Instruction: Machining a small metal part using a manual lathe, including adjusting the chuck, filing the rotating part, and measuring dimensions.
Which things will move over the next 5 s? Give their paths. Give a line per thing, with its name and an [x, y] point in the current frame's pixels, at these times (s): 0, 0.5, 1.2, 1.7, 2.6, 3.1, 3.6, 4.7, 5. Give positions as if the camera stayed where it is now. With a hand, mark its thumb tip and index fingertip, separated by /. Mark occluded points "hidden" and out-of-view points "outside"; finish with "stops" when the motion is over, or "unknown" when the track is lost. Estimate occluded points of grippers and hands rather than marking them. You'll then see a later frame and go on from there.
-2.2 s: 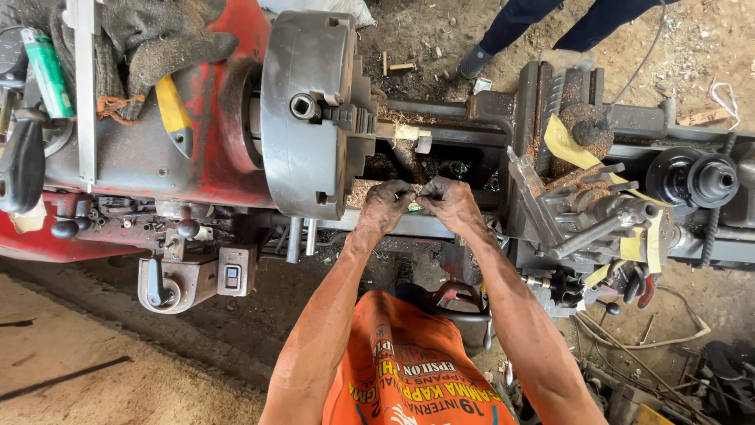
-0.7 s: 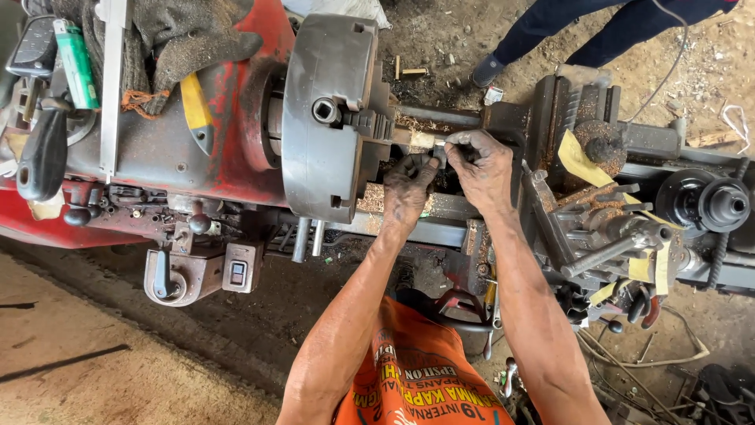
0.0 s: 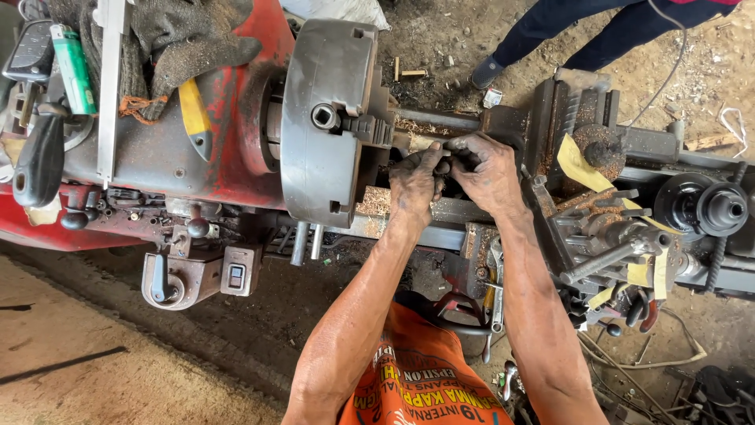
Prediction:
small silvery shim: [445, 150] [444, 143] [435, 149] [438, 147] [434, 150] [437, 151] [434, 144] [434, 142] [428, 160]
left hand: [437, 144]/[443, 158] [436, 143]/[443, 161] [440, 158]/[430, 151] [439, 155]/[437, 157] [438, 163]/[432, 175] [437, 162]/[436, 172] [443, 158]/[448, 168] [419, 186]/[425, 211] [433, 180]/[436, 172]
right hand: [448, 155]/[448, 147] [447, 149]/[446, 144] [438, 143]/[441, 137] [444, 145]/[443, 141] [437, 151]/[441, 145] [443, 140]/[444, 154] stops

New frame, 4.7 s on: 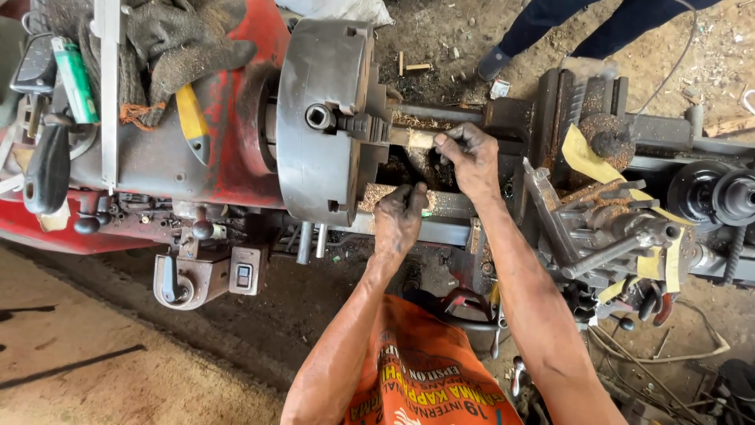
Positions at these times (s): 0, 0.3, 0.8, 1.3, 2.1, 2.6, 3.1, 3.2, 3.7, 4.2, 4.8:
small brass fitting: hidden hidden hidden hidden [581, 303] [635, 326] [645, 326] [644, 328] [651, 325] [660, 342] [560, 336]
small silvery shim: [435, 141] [429, 158] [418, 186] [408, 213] stops
left hand: [419, 186]/[426, 210] [432, 178]/[435, 171] [429, 176]/[439, 160] [426, 165]/[428, 161] [434, 168]/[447, 150] [436, 166]/[448, 151] [437, 163]/[446, 151] [437, 163]/[447, 152] [439, 162]/[447, 155] [440, 161]/[447, 156] [426, 152]/[434, 152]
right hand: [438, 141]/[439, 145] [439, 141]/[456, 137] [435, 125]/[436, 150] [515, 299]/[525, 293] [573, 312]/[576, 306] [608, 323]/[623, 324] [624, 320]/[640, 321] [624, 321]/[639, 321] [634, 322]/[654, 319] [638, 329]/[658, 332] [550, 339]/[568, 320]

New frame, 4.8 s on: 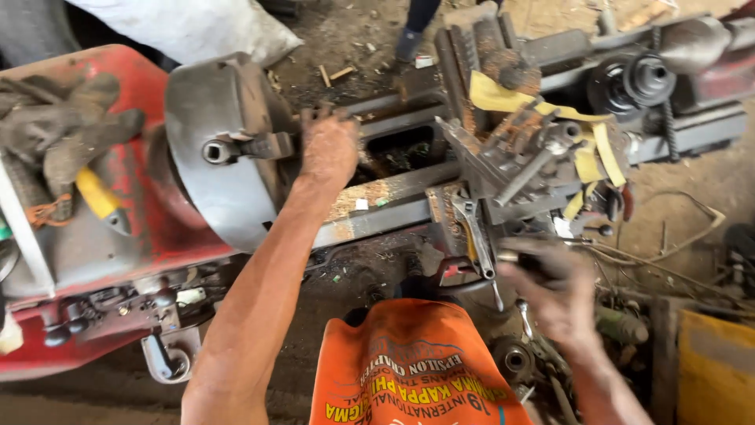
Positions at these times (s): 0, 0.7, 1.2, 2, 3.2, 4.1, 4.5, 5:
round steel lathe chuck: [226, 151] [226, 151] [226, 151] [226, 151] [224, 135] [223, 133] [224, 138] [244, 158]
small brass fitting: [507, 256] [361, 126] [358, 127] [359, 129] [354, 129] [347, 129] stops
left hand: [342, 141]/[350, 137] [341, 144]/[349, 141] [353, 140]/[359, 126] [354, 144]/[354, 135] [237, 130]/[164, 90] [251, 135]/[169, 92] [251, 134]/[172, 94] [251, 75]/[171, 59]
right hand: [499, 263]/[509, 239] [354, 140]/[359, 122] [355, 136]/[359, 120] [353, 139]/[361, 126] [355, 137]/[357, 121] [348, 126]/[350, 137] [346, 122]/[349, 130] [359, 122]/[385, 128]

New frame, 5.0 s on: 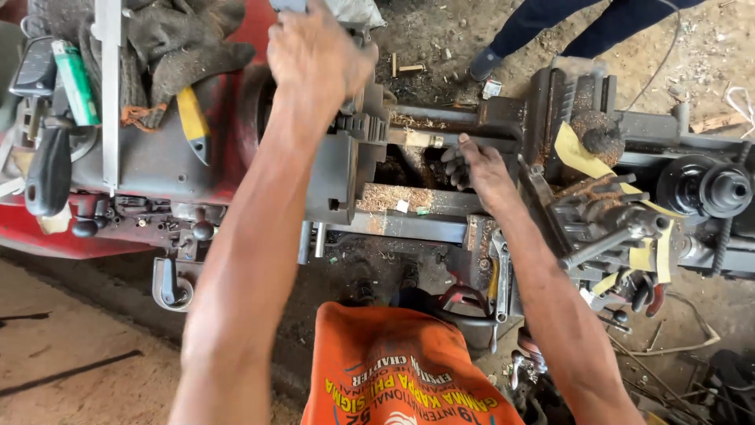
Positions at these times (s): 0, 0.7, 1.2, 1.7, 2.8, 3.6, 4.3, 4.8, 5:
round steel lathe chuck: [330, 128] [330, 114] [325, 124] [340, 125] [327, 106] [325, 102] [330, 118] stops
left hand: [378, 53]/[310, 11] [348, 232]/[303, 214] [314, 186]/[256, 148] [368, 41]/[322, 27] [361, 148]/[280, 102] [357, 156]/[280, 115] [360, 211]/[276, 185] [287, 133]/[250, 102] unknown
right hand: [456, 135]/[470, 147] [460, 145]/[440, 163] [454, 128]/[438, 159] [452, 123]/[439, 159] [434, 130]/[455, 148] [431, 127]/[438, 154] [438, 130]/[448, 152] [446, 191]/[446, 218] [435, 262]/[443, 290]

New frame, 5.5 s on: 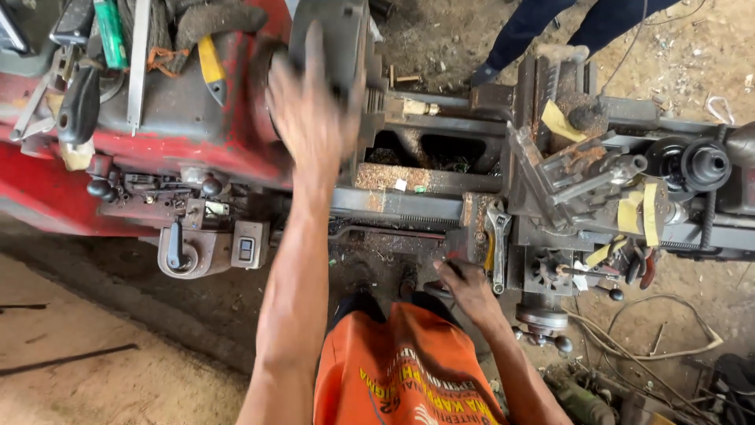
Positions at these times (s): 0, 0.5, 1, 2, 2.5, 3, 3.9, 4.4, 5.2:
flat file with black handle: [80, 103] [80, 103] [80, 103] [80, 103] [61, 27] outside [540, 97] [520, 152] [508, 200]
gray emery cloth strip: hidden hidden hidden hidden hidden hidden hidden [611, 21] [602, 79]
left hand: [363, 69]/[312, 24] [342, 258]/[334, 247] [371, 266]/[367, 262] [340, 258]/[337, 254] [111, 97]/[69, 89] [6, 68]/[54, 103] [416, 276]/[427, 268] [431, 306]/[441, 292] [410, 330]/[421, 311]
right hand: [435, 263]/[445, 285] [422, 246]/[426, 269] [649, 307]/[642, 309] unknown

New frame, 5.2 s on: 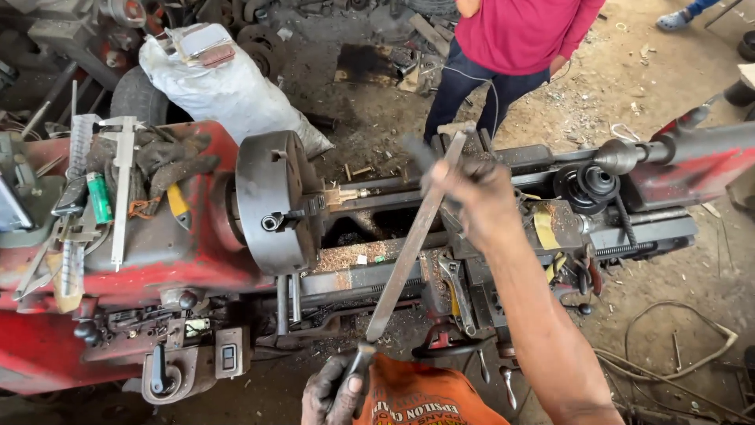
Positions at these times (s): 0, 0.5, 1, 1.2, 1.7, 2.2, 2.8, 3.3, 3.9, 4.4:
flat file with black handle: [413, 246] [398, 254] [393, 247] [368, 219] [376, 225] [400, 239] [400, 233] [381, 235] [386, 230] [392, 227]
gray emery cloth strip: [419, 153] [403, 159] [388, 165] [343, 264] [360, 248] [383, 250] [386, 255] [411, 260] [599, 257] [564, 217]
blue-gray switch lever: [158, 368] [158, 368] [158, 368] [158, 368] [158, 368] [124, 397] [143, 383] stops
left hand: [359, 373]/[373, 358] [349, 369]/[364, 349] [349, 361]/[366, 342] [352, 347]/[356, 361] [320, 356]/[329, 359] [124, 369]/[107, 371] [242, 361]/[234, 347] [390, 322]/[388, 329] [391, 266]/[388, 280] [379, 274]/[365, 274]
right hand: [428, 175]/[434, 188] [406, 179]/[427, 187] [396, 185]/[418, 203] [356, 293]/[362, 298] [374, 281]/[374, 273] [396, 279]/[399, 273] [398, 298]/[394, 283] [406, 297]/[400, 284] [586, 276]/[592, 264] [550, 230]/[571, 225]

